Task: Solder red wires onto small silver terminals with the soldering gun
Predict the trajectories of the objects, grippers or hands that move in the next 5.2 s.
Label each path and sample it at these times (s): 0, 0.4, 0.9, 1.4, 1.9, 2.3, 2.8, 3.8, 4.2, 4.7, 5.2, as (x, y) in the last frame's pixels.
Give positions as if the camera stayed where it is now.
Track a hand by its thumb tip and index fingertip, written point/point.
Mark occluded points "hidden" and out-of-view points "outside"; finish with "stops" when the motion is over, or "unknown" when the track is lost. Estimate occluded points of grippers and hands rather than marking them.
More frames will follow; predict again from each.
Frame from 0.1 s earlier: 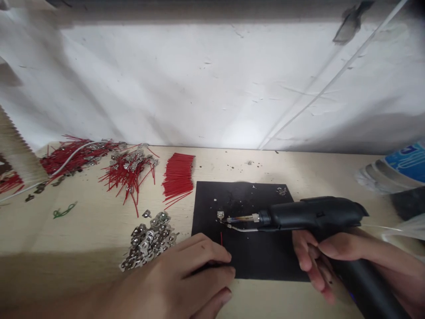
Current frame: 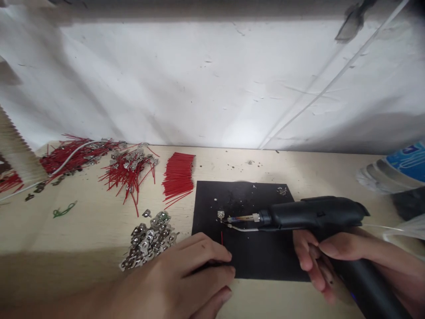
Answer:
short red wire: (222, 236) (221, 234) (220, 232) (221, 229) stops
left hand: (247, 291)/(251, 273) (259, 297)/(254, 267) (226, 268)/(239, 269) (224, 266)/(238, 269) (226, 260)/(243, 266) (225, 259)/(243, 264) (249, 278)/(253, 257) (225, 261)/(240, 266) (226, 260)/(240, 266) (224, 258)/(241, 266) (219, 257)/(239, 265)
right hand: (311, 240)/(306, 264) (307, 236)/(307, 267) (301, 235)/(310, 268) (302, 234)/(308, 269) (305, 235)/(307, 266) (304, 234)/(306, 258) (302, 233)/(305, 265) (312, 234)/(311, 271) (313, 235)/(312, 267) (314, 235)/(310, 265) (310, 232)/(295, 252)

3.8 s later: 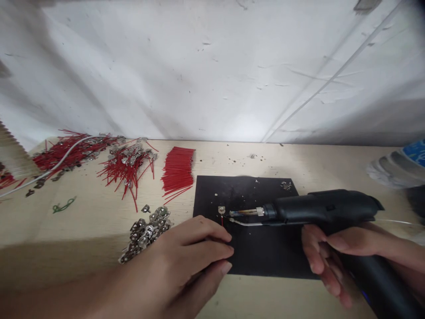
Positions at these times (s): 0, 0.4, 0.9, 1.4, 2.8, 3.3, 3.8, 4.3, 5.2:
bunch of red wires: (177, 181) (177, 181) (177, 181) (177, 181) (180, 180) (182, 180) (184, 180) (184, 179) (186, 176)
left hand: (225, 257)/(241, 263) (226, 256)/(241, 263) (225, 255)/(242, 262) (219, 253)/(240, 262) (173, 181)/(174, 183) (172, 187)/(156, 189) (169, 182)/(161, 187) (179, 186)/(162, 187) (181, 182)/(174, 190)
right hand: (319, 232)/(317, 269) (320, 232)/(318, 265) (322, 232)/(315, 263) (316, 229)/(299, 249) (317, 231)/(290, 242) stops

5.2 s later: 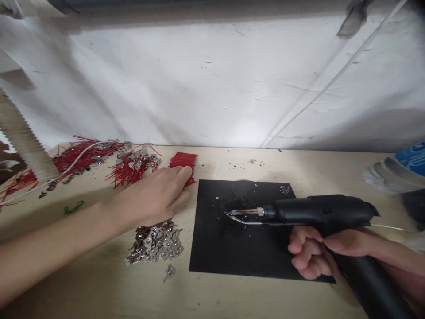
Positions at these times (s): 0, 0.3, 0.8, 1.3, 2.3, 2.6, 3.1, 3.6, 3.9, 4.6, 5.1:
black soldering gun: (324, 212) (327, 212) (337, 207) stops
bunch of red wires: (189, 180) (189, 171) (219, 183) (214, 185) (209, 187) stops
small silver terminal: (150, 211) (150, 211) (150, 211) (150, 211) (150, 211) (150, 211) (150, 211) (153, 212) (169, 214) (219, 220) (217, 217)
left hand: (184, 186)/(178, 194) (184, 173)/(177, 183) (211, 186)/(207, 185) (209, 187)/(203, 187) (204, 188)/(205, 184) (159, 205)/(159, 210) (124, 203)/(130, 209) (139, 207)/(139, 216) (147, 203)/(149, 214) (212, 211)/(219, 226) (204, 187)/(206, 188)
right hand: (313, 236)/(292, 245) (319, 233)/(295, 246) (329, 225)/(304, 237) (329, 224)/(314, 237) (329, 227)/(320, 235) (330, 229)/(322, 236) (331, 229)/(319, 234) (326, 232)/(319, 230) (328, 232)/(315, 231) (330, 232)/(311, 230) (331, 233)/(314, 234)

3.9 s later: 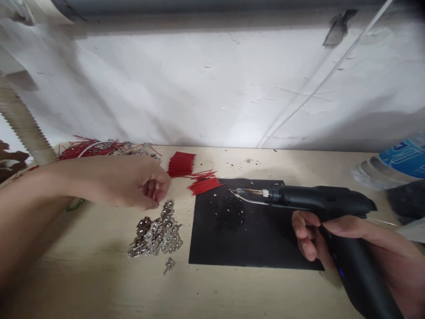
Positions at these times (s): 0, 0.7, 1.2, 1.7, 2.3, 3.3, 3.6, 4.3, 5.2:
black soldering gun: (325, 203) (325, 202) (324, 202) (323, 203) (324, 203) (319, 210) (307, 212) stops
small silver terminal: (168, 210) (216, 216) stops
left hand: (148, 200)/(149, 210) (209, 207)/(217, 222) (202, 185)/(205, 186) (201, 183)/(205, 190) (200, 184)/(204, 194) (219, 266)/(229, 269) (219, 268)/(225, 275) (219, 269)/(231, 277) (264, 301)/(253, 258)
right hand: (315, 223)/(304, 224) (316, 222)/(301, 223) (317, 224)/(304, 227) (316, 217)/(314, 224) (317, 220)/(313, 225) (312, 231)/(312, 253) (302, 237)/(307, 260) (297, 231)/(300, 251) (291, 229)/(305, 250)

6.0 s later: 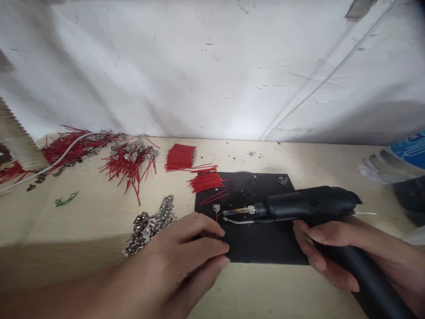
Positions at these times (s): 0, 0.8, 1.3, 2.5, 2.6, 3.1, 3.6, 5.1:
black soldering gun: (312, 205) (312, 204) (313, 204) (317, 204) (317, 204) (319, 204) (321, 204) hidden
left hand: (220, 251)/(233, 261) (220, 254)/(233, 261) (220, 251)/(234, 258) (219, 247)/(234, 255) (218, 249)/(234, 257) (219, 250)/(233, 258) (171, 204)/(181, 213) (184, 221)/(217, 228)
right hand: (302, 226)/(307, 243) (301, 223)/(303, 243) (300, 224)/(302, 244) (308, 224)/(320, 253) (309, 224)/(320, 254) (309, 223)/(320, 253) (309, 220)/(291, 237) unknown

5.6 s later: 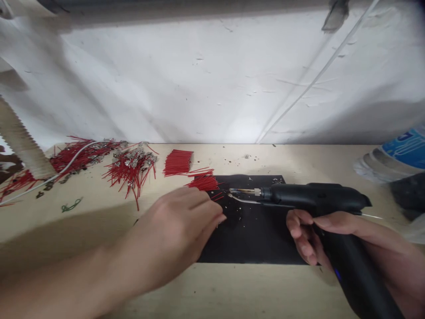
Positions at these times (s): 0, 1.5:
black soldering gun: (319, 199) (314, 215)
short red wire: (216, 198) (200, 229)
left hand: (217, 209)/(215, 223) (200, 264)/(218, 258)
right hand: (308, 216)/(296, 229) (309, 238)/(320, 266)

